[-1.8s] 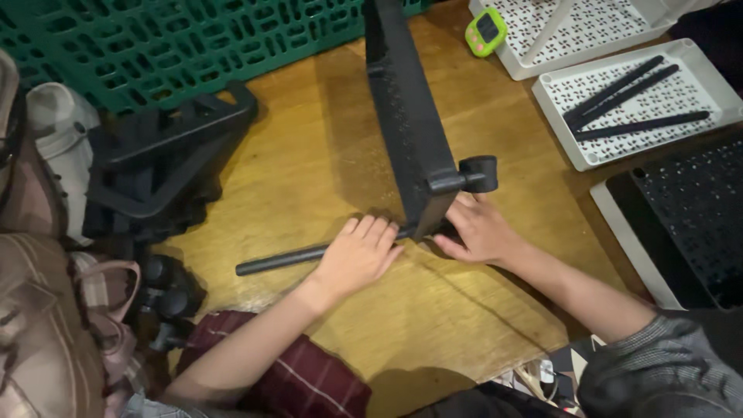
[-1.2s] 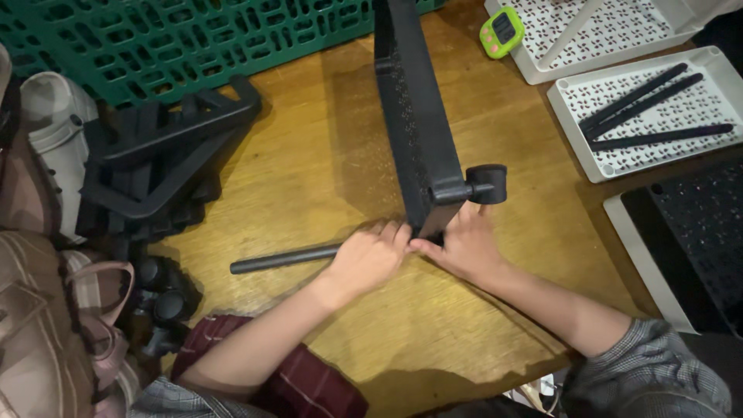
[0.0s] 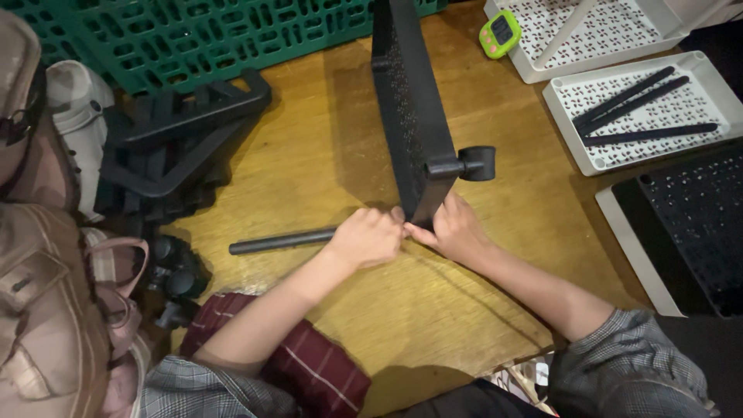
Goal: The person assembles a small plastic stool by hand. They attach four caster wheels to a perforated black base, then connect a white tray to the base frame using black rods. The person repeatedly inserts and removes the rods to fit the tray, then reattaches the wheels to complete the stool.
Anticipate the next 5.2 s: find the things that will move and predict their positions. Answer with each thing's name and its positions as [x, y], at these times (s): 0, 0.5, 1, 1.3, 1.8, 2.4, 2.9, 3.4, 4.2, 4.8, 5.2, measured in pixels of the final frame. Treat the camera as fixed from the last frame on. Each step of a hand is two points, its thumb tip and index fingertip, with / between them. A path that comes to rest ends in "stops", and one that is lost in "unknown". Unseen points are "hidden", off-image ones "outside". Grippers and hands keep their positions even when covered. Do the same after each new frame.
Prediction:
black perforated base: [412, 110] [413, 111] [413, 110] [411, 109] [413, 108] [415, 108] [420, 105] [420, 105] [338, 139] stops
black rod: [316, 236] [316, 236] [317, 236] [317, 238] [320, 235] [307, 240] [307, 166] [536, 204] [585, 115] [635, 115] [663, 103]
left hand: [402, 232]/[389, 231] [402, 232]/[393, 219] [403, 232]/[393, 221] [401, 234]/[395, 214] [402, 232]/[396, 219] [398, 226]/[384, 224] [416, 243]/[416, 247] [427, 300]/[452, 297] [400, 235]/[425, 211] stops
right hand: [407, 229]/[430, 193] [405, 233]/[426, 189] [405, 233]/[427, 188] [407, 232]/[427, 188] [409, 230]/[428, 187] [414, 223]/[434, 185] [450, 223]/[488, 200] [434, 259]/[429, 254] [559, 126]/[552, 108] [540, 130]/[589, 107] [579, 126]/[589, 119]

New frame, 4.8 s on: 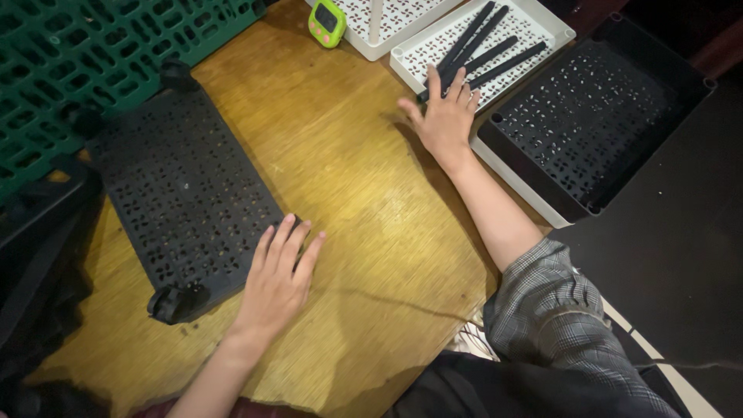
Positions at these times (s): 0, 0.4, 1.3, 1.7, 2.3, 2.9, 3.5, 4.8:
black perforated base: [188, 195] [189, 196] [154, 211] [165, 212] [196, 205] [206, 212] [176, 238] [192, 236]
black rod: [469, 67] [489, 47] [416, 110] stops
black caster wheel: hidden hidden [266, 254] [277, 266] [292, 267] [304, 273] [109, 394] hidden
left hand: [307, 262]/[317, 232] [303, 264]/[318, 232] [239, 279]/[238, 245] [266, 292]/[251, 259] [285, 286]/[287, 249] [298, 295]/[301, 263] outside [216, 361]/[167, 339]
right hand: [406, 103]/[438, 67] [438, 86]/[444, 77] [309, 251]/[283, 222] [295, 261]/[289, 234] [320, 256]/[317, 257] [319, 267]/[336, 254] [186, 340]/[148, 357] [233, 268]/[195, 244]

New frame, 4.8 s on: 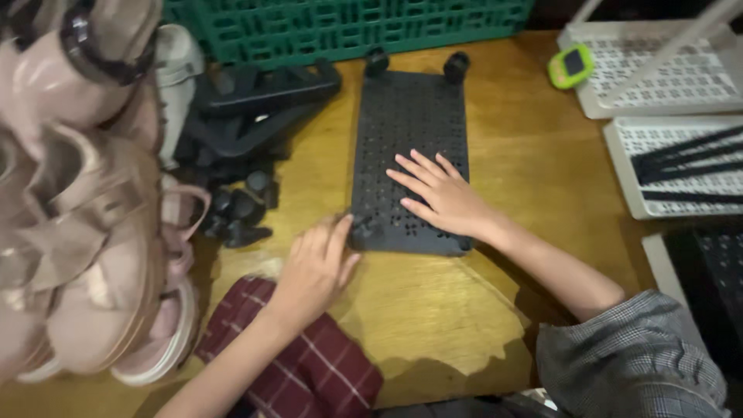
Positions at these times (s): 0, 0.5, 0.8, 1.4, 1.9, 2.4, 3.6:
black perforated base: [412, 160] [446, 179] [446, 178] [445, 178] [443, 180] [441, 176] [460, 220]
black caster wheel: [363, 229] [419, 244] [412, 250] [403, 215] [378, 189] [301, 189] [296, 162]
left hand: [355, 259]/[344, 219] [406, 276]/[423, 231] [410, 276]/[425, 236] [411, 228]/[398, 220] [376, 211]/[358, 190] [315, 210]/[275, 188] [307, 186]/[302, 150]
right hand: [402, 203]/[390, 169] [438, 230]/[425, 195] [440, 226]/[426, 194] [443, 227]/[426, 197] [441, 225]/[426, 196] [424, 257]/[411, 231] [432, 252]/[437, 221]

